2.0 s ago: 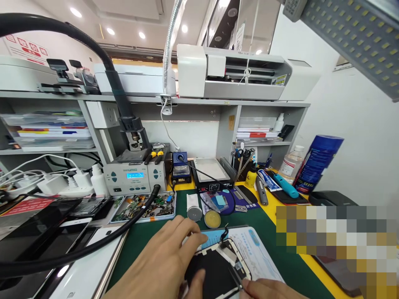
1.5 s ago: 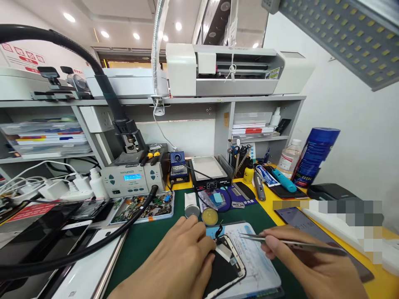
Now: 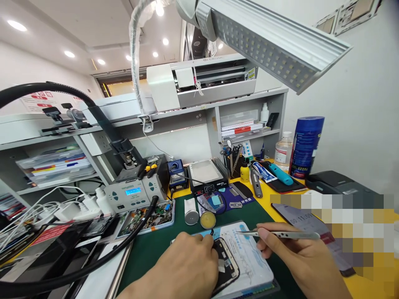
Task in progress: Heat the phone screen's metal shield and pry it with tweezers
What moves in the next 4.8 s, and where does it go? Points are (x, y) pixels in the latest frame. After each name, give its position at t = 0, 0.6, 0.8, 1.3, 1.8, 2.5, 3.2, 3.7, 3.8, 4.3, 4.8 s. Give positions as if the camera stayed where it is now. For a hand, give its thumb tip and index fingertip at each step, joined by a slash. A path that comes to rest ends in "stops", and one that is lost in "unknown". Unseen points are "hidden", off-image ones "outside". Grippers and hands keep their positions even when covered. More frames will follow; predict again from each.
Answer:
metal tweezers: (279, 234) (280, 234) (279, 234) (280, 235) (266, 234) (248, 232) (242, 236) (244, 235) (244, 234) (244, 231) (222, 231)
black phone screen assembly: (218, 266) (210, 268) (210, 269) (210, 268) (213, 267) (212, 270) (207, 266) (207, 265) (207, 265) (207, 264) (201, 264)
left hand: (209, 267)/(208, 270) (192, 250)/(196, 264) (193, 249)/(201, 259) (193, 250)/(198, 258) (208, 274)/(208, 260) (206, 287)/(210, 256) (205, 279)/(204, 244) (186, 262)/(196, 251) (185, 262)/(196, 251) (184, 260)/(195, 255) (167, 258)/(184, 253)
right hand: (260, 229)/(259, 236) (260, 229)/(261, 245) (260, 229)/(263, 249) (261, 230)/(259, 234) unknown

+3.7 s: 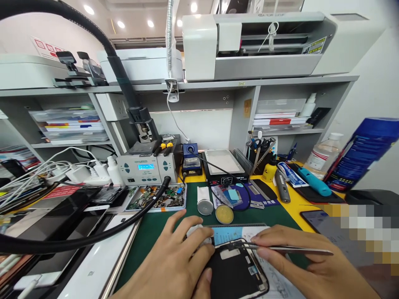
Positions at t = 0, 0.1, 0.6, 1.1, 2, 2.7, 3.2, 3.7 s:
metal tweezers: (284, 248) (283, 247) (286, 245) (256, 238) (266, 229) (277, 216) (270, 224) (265, 234)
black phone screen assembly: (232, 272) (231, 271) (231, 268) (224, 266) (228, 261) (229, 254) (230, 257) (231, 260)
left hand: (206, 261)/(216, 250) (205, 261)/(217, 250) (203, 258)/(215, 254) (184, 252)/(204, 250) (204, 249)/(213, 248) (206, 247)/(219, 249) (212, 252)/(223, 251) (220, 270)/(220, 249)
right hand: (257, 251)/(253, 249) (257, 251)/(255, 251) (256, 247)/(253, 244) (237, 238)/(234, 244) (246, 234)/(244, 235) (255, 216)/(255, 221) (251, 224)/(250, 228) (247, 235)/(244, 242)

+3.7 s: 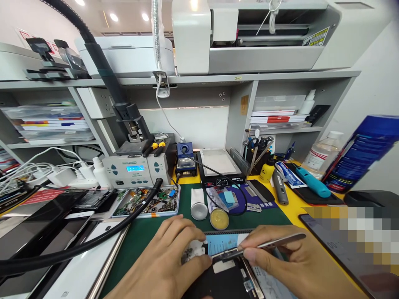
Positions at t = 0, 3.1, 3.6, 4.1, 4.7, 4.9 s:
metal tweezers: (263, 246) (270, 210) (269, 223) (266, 235) stops
black phone screen assembly: (223, 282) (217, 296) stops
hot air gun handpiece with hose: (113, 81) outside (55, 56) (166, 189) (189, 196) (186, 193)
left hand: (212, 289)/(212, 263) outside unknown
right hand: (243, 247)/(240, 255) (254, 205)/(257, 226) (257, 219)/(252, 227) (255, 235)/(250, 239) (250, 238)/(247, 242) (250, 240)/(247, 244)

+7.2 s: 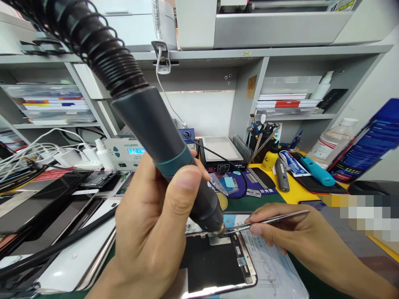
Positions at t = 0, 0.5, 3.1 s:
left hand: (187, 171)/(205, 158) (193, 179)/(205, 160) unknown

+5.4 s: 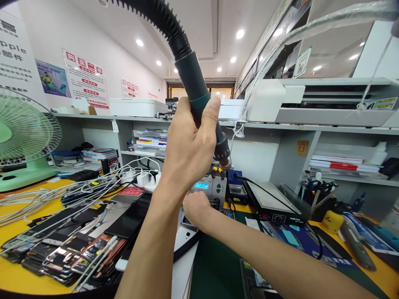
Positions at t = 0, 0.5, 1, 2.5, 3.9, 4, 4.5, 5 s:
hot air gun handpiece with hose: (200, 104) (199, 103) (208, 104) (201, 101) (191, 92) stops
left hand: (218, 96)/(214, 114) (217, 95)/(214, 112) (226, 98)/(221, 116) (222, 90)/(216, 112) (212, 83)/(208, 106) stops

